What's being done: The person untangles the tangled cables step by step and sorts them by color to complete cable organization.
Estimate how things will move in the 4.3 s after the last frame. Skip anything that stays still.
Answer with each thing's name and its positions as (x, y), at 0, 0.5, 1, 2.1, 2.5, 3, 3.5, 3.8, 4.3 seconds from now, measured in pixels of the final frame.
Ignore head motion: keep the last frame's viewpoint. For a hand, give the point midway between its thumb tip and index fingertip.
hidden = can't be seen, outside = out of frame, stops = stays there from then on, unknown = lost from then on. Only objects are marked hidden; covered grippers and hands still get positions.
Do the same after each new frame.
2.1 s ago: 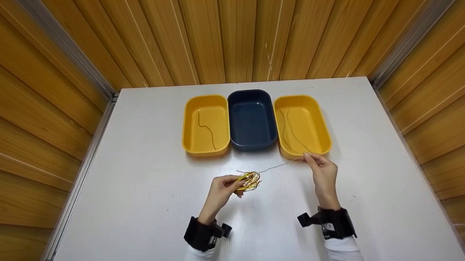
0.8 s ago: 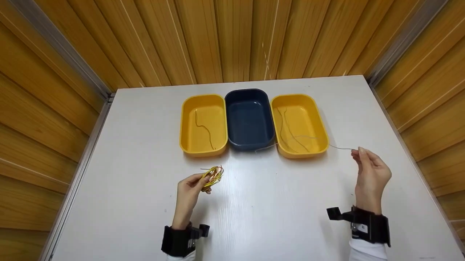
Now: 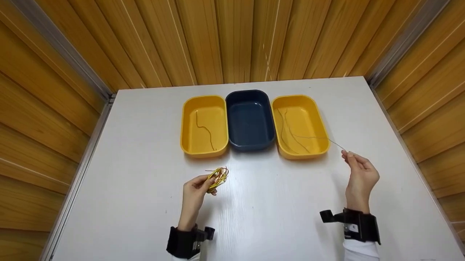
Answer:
tangled bundle of colored wires: (217, 178) (225, 175) (231, 175) (237, 174) (242, 173) (247, 175) (250, 177) (251, 178) (247, 177)
thin gray wire: (311, 137) (305, 133) stops
left hand: (218, 180) (225, 177) (230, 177) (236, 176) (241, 176) (246, 176) (250, 178) (251, 179) (247, 179)
right hand: (352, 154) (330, 151) (321, 150) (320, 150) (304, 154) (277, 165) (264, 174) (262, 175) (273, 170)

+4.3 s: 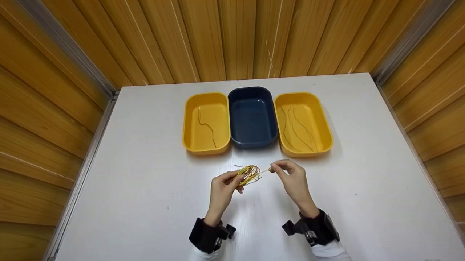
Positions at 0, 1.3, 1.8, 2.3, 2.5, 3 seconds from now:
tangled bundle of colored wires: (248, 175) (216, 172) (219, 173) (223, 172) (223, 172) hidden
thin yellow wire: (264, 172) (272, 153) (273, 131) (257, 129) (256, 127) hidden
left hand: (248, 177) (214, 175) (218, 175) (222, 175) (222, 175) unknown
right hand: (275, 168) (328, 151) (310, 145) (290, 136) (285, 135) unknown

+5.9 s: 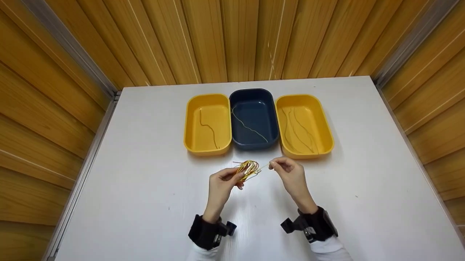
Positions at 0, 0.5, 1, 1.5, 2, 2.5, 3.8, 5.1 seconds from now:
tangled bundle of colored wires: (248, 170) (244, 171) (245, 173) (248, 174) (246, 175) (227, 170) (218, 171) (226, 168)
thin yellow wire: (263, 167) (269, 163) (278, 160) (281, 160) (282, 159) hidden (257, 141) (248, 117)
left hand: (247, 174) (241, 175) (242, 176) (245, 178) (241, 179) (222, 177) (215, 178) (223, 175)
right hand: (275, 165) (292, 158) (308, 152) (313, 149) (318, 146) unknown

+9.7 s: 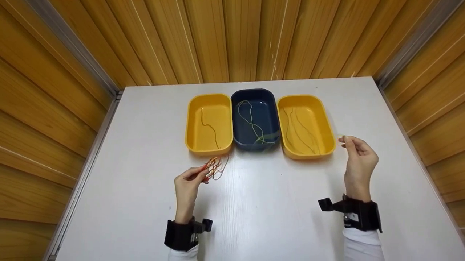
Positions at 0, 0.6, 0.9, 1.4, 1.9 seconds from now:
tangled bundle of colored wires: (215, 168) (216, 169) (220, 169) (223, 168) (225, 169)
thin yellow wire: (285, 136) (278, 119) (275, 108) (258, 116) (252, 126)
left hand: (210, 171) (212, 172) (214, 173) (218, 173) (219, 173)
right hand: (348, 137) (326, 121) (309, 115) (286, 118) (273, 137)

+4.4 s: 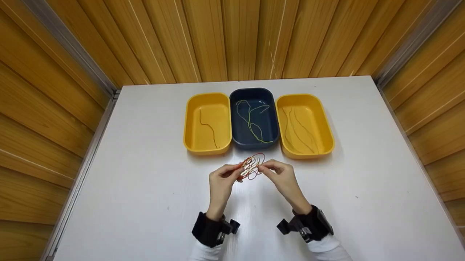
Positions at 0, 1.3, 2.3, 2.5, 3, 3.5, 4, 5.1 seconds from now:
tangled bundle of colored wires: (250, 167) (243, 165) (242, 172) (244, 171) (227, 168) (222, 169) (222, 168) (231, 165)
thin gray wire: (255, 168) (265, 162) (280, 155) (283, 153) (300, 124) (306, 132) (306, 132) (298, 136)
left hand: (246, 169) (238, 169) (236, 171) (238, 172) (219, 170) (214, 172) (215, 172) (224, 169)
right hand: (262, 170) (284, 162) (318, 146) (322, 144) (341, 138) (351, 139) (349, 139) (323, 141)

